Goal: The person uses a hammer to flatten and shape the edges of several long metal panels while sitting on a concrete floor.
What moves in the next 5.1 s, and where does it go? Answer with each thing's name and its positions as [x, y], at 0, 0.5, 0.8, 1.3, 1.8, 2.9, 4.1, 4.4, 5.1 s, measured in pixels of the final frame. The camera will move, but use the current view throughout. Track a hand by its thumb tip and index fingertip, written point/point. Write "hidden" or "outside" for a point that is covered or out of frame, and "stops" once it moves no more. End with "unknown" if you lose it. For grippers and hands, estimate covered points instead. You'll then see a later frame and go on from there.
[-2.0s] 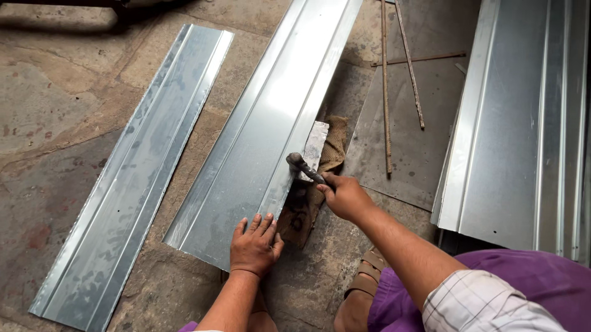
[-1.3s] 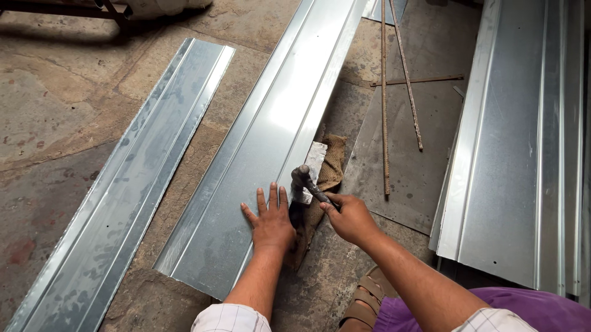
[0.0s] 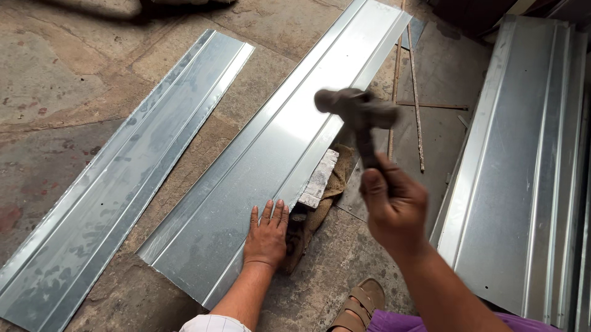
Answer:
ball-peen hammer: [361, 129] [345, 135] [314, 189] [317, 184] [318, 185] [315, 170] [414, 112] [324, 166] [400, 105]
long galvanized metal panel: [282, 143] [279, 145] [276, 147] [277, 145] [279, 147] [271, 149] [279, 152] [273, 155] [282, 142]
left hand: [277, 229]/[284, 206] [274, 234]/[282, 209] [274, 233]/[281, 208] [273, 228]/[281, 205] [271, 232]/[280, 209] [269, 233]/[278, 211] [266, 239]/[278, 216] [262, 241]/[274, 218] [256, 241]/[272, 217]
right hand: [372, 181]/[361, 172] [351, 181]/[343, 176] [322, 206]/[322, 204] [327, 200]/[326, 189] [326, 200]/[330, 192] [325, 193]/[327, 185] [391, 170]/[385, 155] [329, 187]/[332, 180] [389, 167]/[386, 144]

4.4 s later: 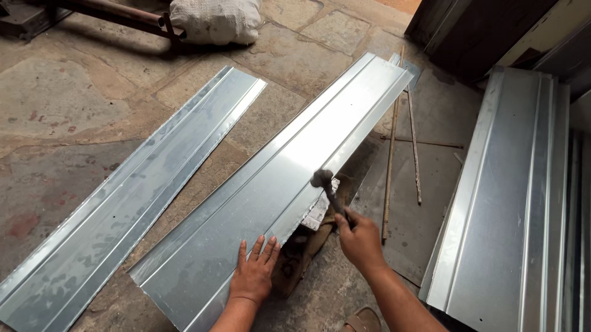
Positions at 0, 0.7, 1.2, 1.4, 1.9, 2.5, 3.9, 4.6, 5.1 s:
ball-peen hammer: [331, 194] [405, 143] [389, 142] [357, 190] [359, 189] [347, 194] [428, 172] [338, 194] [340, 196]
long galvanized metal panel: [282, 180] [292, 168] [292, 173] [291, 175] [286, 176] [284, 174] stops
left hand: [263, 263]/[277, 241] [257, 263]/[275, 240] [247, 264]/[270, 241] [246, 269]/[267, 242] [238, 272]/[262, 245] [236, 275]/[259, 244] [244, 272]/[262, 243] [250, 264]/[268, 239] [249, 269]/[268, 242]
right hand: [334, 214]/[338, 208] [393, 197]/[391, 176] [381, 196]/[381, 171] [358, 215]/[360, 199] [354, 210]/[352, 196] [346, 202]/[352, 191] [393, 199]/[396, 181] [343, 210]/[342, 205] [339, 211]/[345, 207]

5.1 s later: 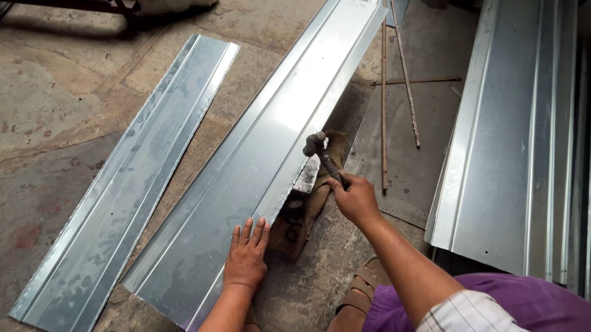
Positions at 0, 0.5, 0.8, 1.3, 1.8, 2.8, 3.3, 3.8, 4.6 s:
ball-peen hammer: [325, 160] [313, 164] [348, 140] [354, 150] [330, 175] [314, 179] [323, 146] [333, 164] [327, 118]
long galvanized metal panel: [265, 149] [259, 158] [262, 149] [266, 153] [264, 151] [257, 155] [246, 172] stops
left hand: [252, 248]/[265, 219] [267, 246]/[267, 223] [270, 232]/[267, 220] [275, 227]/[272, 210] [276, 223]/[272, 211] [242, 238]/[253, 215] [260, 221]/[265, 190] [267, 211]/[273, 187] [260, 215]/[269, 189]
right hand: [326, 176]/[333, 169] [319, 184]/[323, 189] [350, 176]/[348, 156] [354, 183]/[346, 179] [334, 196]/[330, 186] [331, 198]/[335, 196] [333, 179]/[335, 177] [333, 187]/[330, 165] [343, 167]/[344, 159]

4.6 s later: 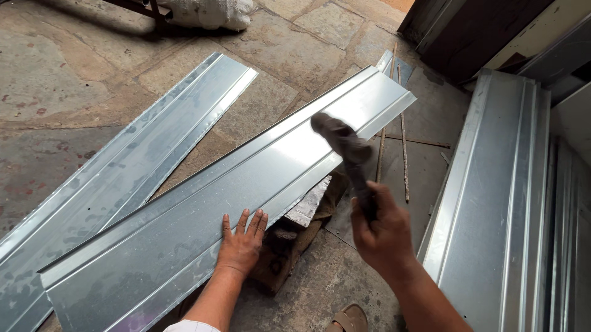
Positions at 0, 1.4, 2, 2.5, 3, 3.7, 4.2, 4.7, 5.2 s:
ball-peen hammer: [351, 159] [322, 205] [317, 204] [317, 214] [313, 212] [334, 172] [342, 180] [328, 190] [328, 202]
long galvanized metal panel: [248, 192] [247, 195] [245, 197] [243, 197] [242, 199] stops
left hand: [251, 237]/[266, 213] [253, 234]/[270, 211] [255, 234]/[271, 211] [255, 231]/[273, 209] [263, 233]/[275, 211] [254, 237]/[270, 214] [255, 240]/[268, 216] [253, 251]/[266, 219] [253, 253]/[268, 217]
right hand: [357, 206]/[359, 199] [333, 243]/[335, 230] [330, 242]/[330, 230] [330, 251]/[331, 238] [332, 240]/[332, 212] [347, 226]/[345, 214] [353, 226]/[351, 217] [341, 232]/[341, 224] [339, 242]/[341, 231]

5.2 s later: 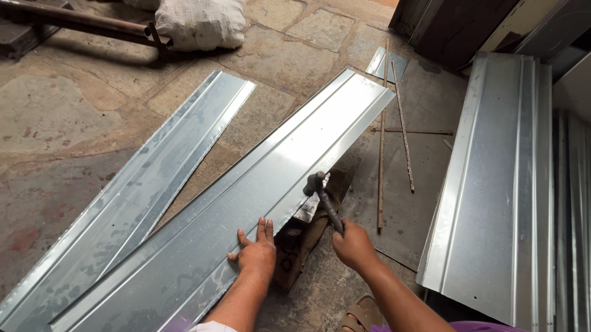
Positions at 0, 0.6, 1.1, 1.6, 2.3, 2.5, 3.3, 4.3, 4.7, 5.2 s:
ball-peen hammer: [323, 196] [322, 186] [317, 208] [319, 213] [325, 180] [430, 141] [317, 193] [341, 193] [441, 153] [407, 144]
long galvanized metal panel: [238, 205] [240, 200] [240, 199] [252, 192] [251, 194] [249, 194] [245, 197] stops
left hand: [257, 253]/[268, 217] [260, 251]/[269, 217] [260, 247]/[269, 217] [254, 184]/[232, 164] [248, 186]/[214, 173] [242, 185]/[208, 173] [234, 184]/[206, 178] [221, 184]/[197, 184] [222, 185]/[199, 186] [225, 178]/[203, 190]
right hand: [338, 234]/[340, 223] [338, 227]/[337, 223] [333, 244]/[338, 231] [333, 248]/[335, 233] [329, 201]/[331, 186] [371, 172]/[376, 166] [325, 212]/[327, 202] [327, 201]/[329, 195] [399, 195]/[403, 165] [373, 180]/[370, 169]

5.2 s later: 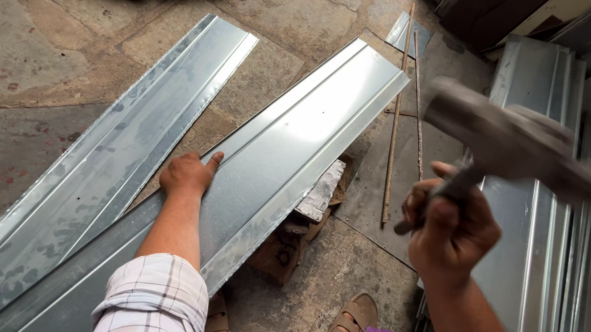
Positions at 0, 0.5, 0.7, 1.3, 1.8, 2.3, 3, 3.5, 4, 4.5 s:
ball-peen hammer: [480, 161] [430, 144] [428, 211] [420, 236] [499, 262] [527, 279] [339, 197] [380, 227] [444, 262] [520, 284]
left hand: [222, 156]/[196, 167] [218, 148]/[191, 158] [223, 151]/[209, 151] [227, 150]/[206, 156] [219, 149]/[211, 157] [237, 156]/[206, 161] [237, 162]/[211, 160] [235, 161]/[204, 168] [232, 160]/[203, 170] [229, 162]/[200, 173]
right hand: [426, 201]/[418, 181] [421, 199]/[414, 179] [400, 222]/[394, 210] [388, 230]/[376, 219] [444, 261]/[426, 229] [477, 273]/[453, 239] [347, 220]/[348, 225] [359, 231]/[354, 237] [403, 262]/[390, 239] [448, 256]/[439, 234]

